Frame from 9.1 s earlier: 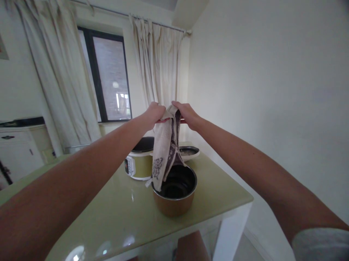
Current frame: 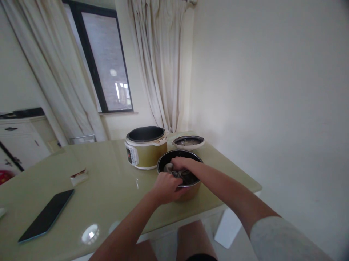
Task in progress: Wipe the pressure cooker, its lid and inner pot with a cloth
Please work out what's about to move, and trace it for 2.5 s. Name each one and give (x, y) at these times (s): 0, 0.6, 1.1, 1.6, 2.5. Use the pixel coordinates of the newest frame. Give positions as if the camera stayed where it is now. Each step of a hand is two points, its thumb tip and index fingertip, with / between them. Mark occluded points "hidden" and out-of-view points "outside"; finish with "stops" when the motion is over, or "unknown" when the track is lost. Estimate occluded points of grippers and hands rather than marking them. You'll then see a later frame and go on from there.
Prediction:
beige patterned cloth: hidden hidden (184, 176) (186, 171) (204, 191)
left hand: (187, 188)/(178, 188) (187, 189)/(178, 188) (184, 186)/(176, 186) (181, 194)/(171, 183) (195, 190)/(192, 178)

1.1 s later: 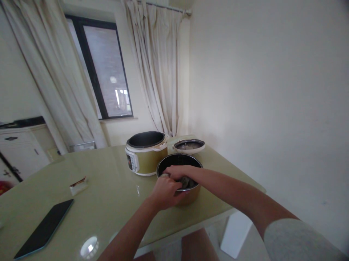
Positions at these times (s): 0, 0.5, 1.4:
beige patterned cloth: (185, 181) (187, 177) (206, 196)
left hand: (186, 192)/(178, 193) (183, 200)/(173, 190) (198, 196)/(194, 184)
right hand: (170, 181)/(165, 180) (191, 170)/(185, 168) (204, 203)/(208, 191)

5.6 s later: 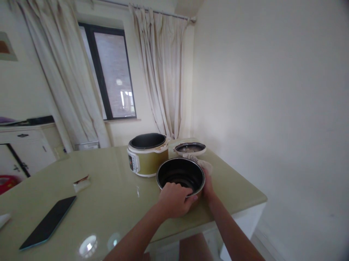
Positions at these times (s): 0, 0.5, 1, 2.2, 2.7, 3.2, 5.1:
beige patterned cloth: hidden (203, 188) (197, 171) (204, 186) (200, 192) (196, 199) hidden
copper-colored inner pot: (181, 183) (174, 180) (172, 181) (176, 178) (177, 178) (178, 177) (174, 181)
left hand: (196, 196)/(188, 198) (196, 185)/(190, 183) (188, 196)/(181, 196) (195, 182)/(193, 175) (175, 178)/(176, 178) (183, 178)/(181, 181) (204, 185)/(198, 174)

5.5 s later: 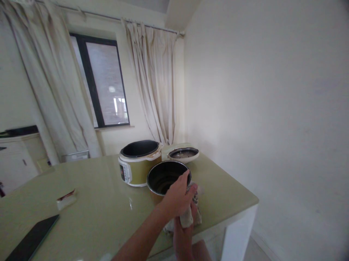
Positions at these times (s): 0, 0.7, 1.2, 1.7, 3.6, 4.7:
beige patterned cloth: (189, 211) (195, 201) (194, 184) (192, 182) (182, 184) (180, 186)
left hand: (193, 183)/(188, 171) (189, 182)/(183, 195) (184, 188)/(177, 197) (179, 195)/(171, 198) (165, 190)/(161, 200) (169, 182)/(164, 194)
right hand: (177, 207)/(187, 194) (179, 203)/(186, 192) (200, 174)/(197, 169) (190, 192)/(184, 179) (177, 183)/(180, 185) (174, 181)/(179, 184)

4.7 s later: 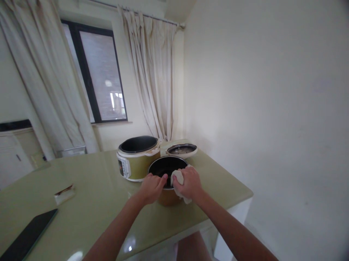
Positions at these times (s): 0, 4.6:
left hand: (168, 178)/(163, 190) (167, 176)/(163, 181)

